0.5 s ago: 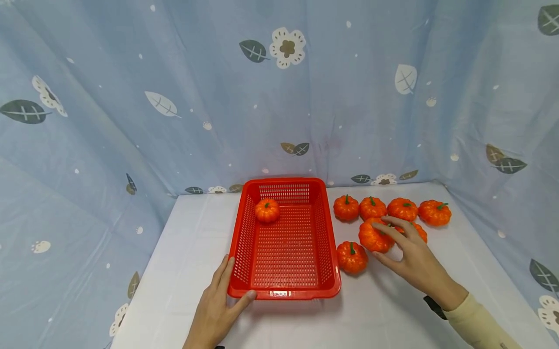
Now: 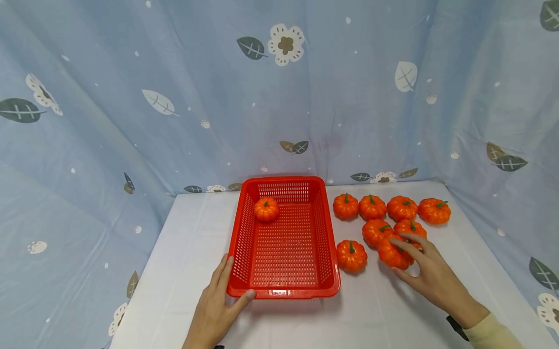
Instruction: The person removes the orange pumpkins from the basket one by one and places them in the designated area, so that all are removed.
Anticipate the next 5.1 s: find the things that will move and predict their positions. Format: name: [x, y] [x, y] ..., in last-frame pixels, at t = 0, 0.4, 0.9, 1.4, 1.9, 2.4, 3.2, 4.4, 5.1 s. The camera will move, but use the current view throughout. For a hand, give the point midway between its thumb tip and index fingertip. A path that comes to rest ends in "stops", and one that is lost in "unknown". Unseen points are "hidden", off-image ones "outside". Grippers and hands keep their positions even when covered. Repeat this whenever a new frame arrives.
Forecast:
orange pumpkin: [396, 251] [402, 258] [402, 261] stops
right hand: [393, 262] [399, 267] [399, 269] [397, 267] [397, 268] [395, 268] [379, 245] [300, 217] [272, 202]

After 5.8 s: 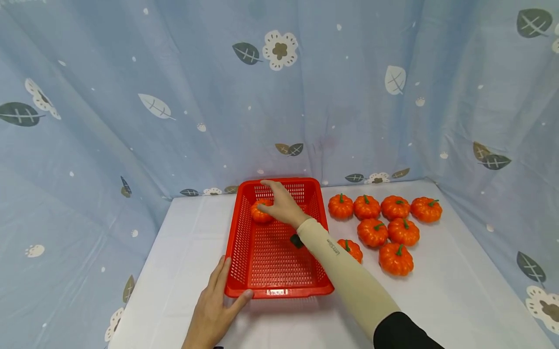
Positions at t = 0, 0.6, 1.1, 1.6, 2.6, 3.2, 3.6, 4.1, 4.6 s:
orange pumpkin: [262, 211] [262, 210] [262, 209] [262, 207] [279, 190] [345, 194] [400, 209] [436, 231] [441, 248]
right hand: [256, 195] [259, 204] [258, 208] [258, 207] [275, 189] [346, 196] [403, 212] [440, 233] [447, 249]

